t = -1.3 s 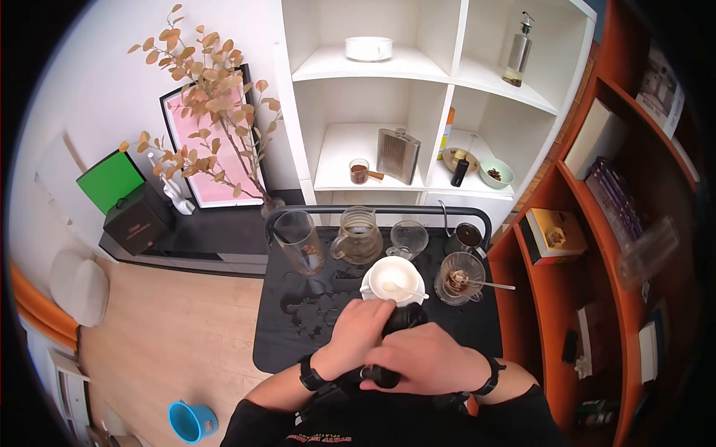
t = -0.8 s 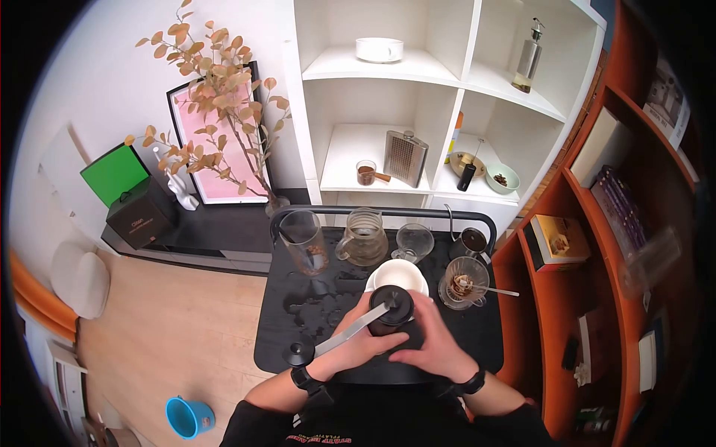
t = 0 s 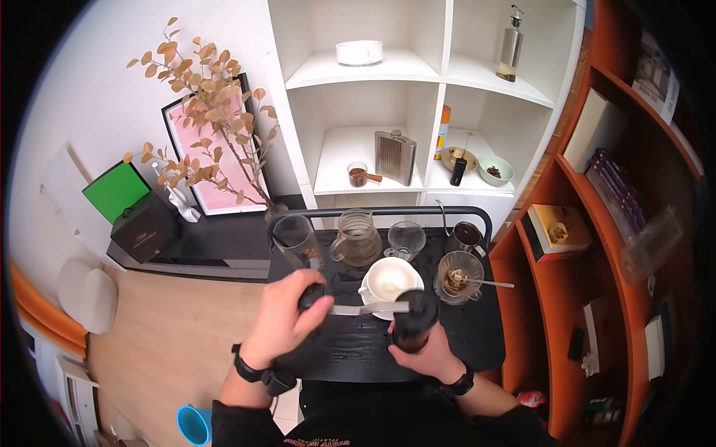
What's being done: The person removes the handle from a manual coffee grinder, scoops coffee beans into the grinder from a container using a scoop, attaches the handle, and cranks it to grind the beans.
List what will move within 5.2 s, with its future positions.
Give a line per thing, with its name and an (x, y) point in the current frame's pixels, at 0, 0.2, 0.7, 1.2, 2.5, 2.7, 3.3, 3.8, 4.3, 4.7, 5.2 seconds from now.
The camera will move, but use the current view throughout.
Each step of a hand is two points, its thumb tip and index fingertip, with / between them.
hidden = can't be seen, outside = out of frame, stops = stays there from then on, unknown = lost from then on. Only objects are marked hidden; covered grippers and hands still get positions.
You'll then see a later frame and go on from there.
black manual coffee grinder with crank handle: (414, 320) (359, 377) (393, 316) (358, 365) (411, 354) (419, 342) (447, 291) (449, 294) (446, 288) (404, 304) (415, 290)
left hand: (330, 298)/(321, 278) (368, 300)/(364, 281) (391, 403)/(387, 394) (403, 324)/(400, 308) (354, 284)/(346, 273) (398, 333)/(391, 319) (388, 356)/(382, 345) (380, 354)/(370, 341) (382, 362)/(383, 351) (402, 386)/(400, 372) (383, 384)/(377, 368)
right hand: (387, 356)/(400, 316) (369, 387)/(358, 352) (387, 345)/(393, 301) (372, 383)/(354, 344) (412, 373)/(399, 327) (374, 374)/(364, 332) (423, 334)/(426, 289) (426, 335)/(430, 291) (427, 330)/(429, 283) (398, 341)/(397, 300) (405, 333)/(406, 286)

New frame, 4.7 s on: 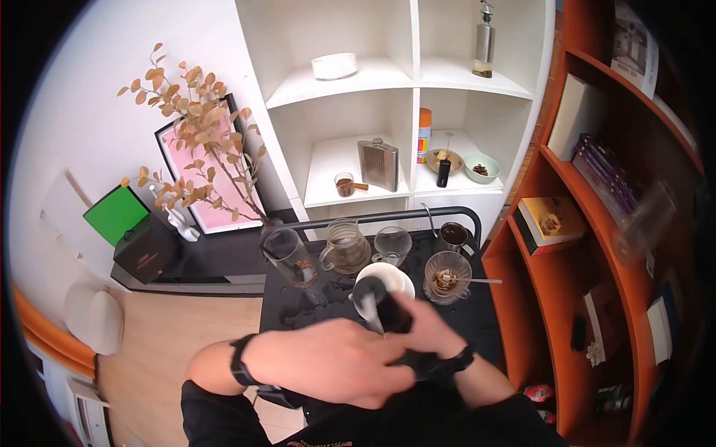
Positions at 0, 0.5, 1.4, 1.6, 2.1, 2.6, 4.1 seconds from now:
black manual coffee grinder with crank handle: (383, 306) (392, 292) (400, 292) (401, 292) (383, 302) (362, 313) (348, 366)
left hand: (378, 383)/(373, 369) (360, 382)/(352, 366) (377, 332)/(371, 316) (347, 360)/(338, 348) (363, 384)/(360, 372) (390, 395)/(388, 378) (372, 314)/(367, 299)
right hand: (385, 342)/(382, 303) (391, 334)/(389, 289) (366, 364)/(353, 323) (396, 333)/(394, 293) (378, 342)/(380, 300) (366, 349)/(367, 313) (366, 371)/(354, 342)

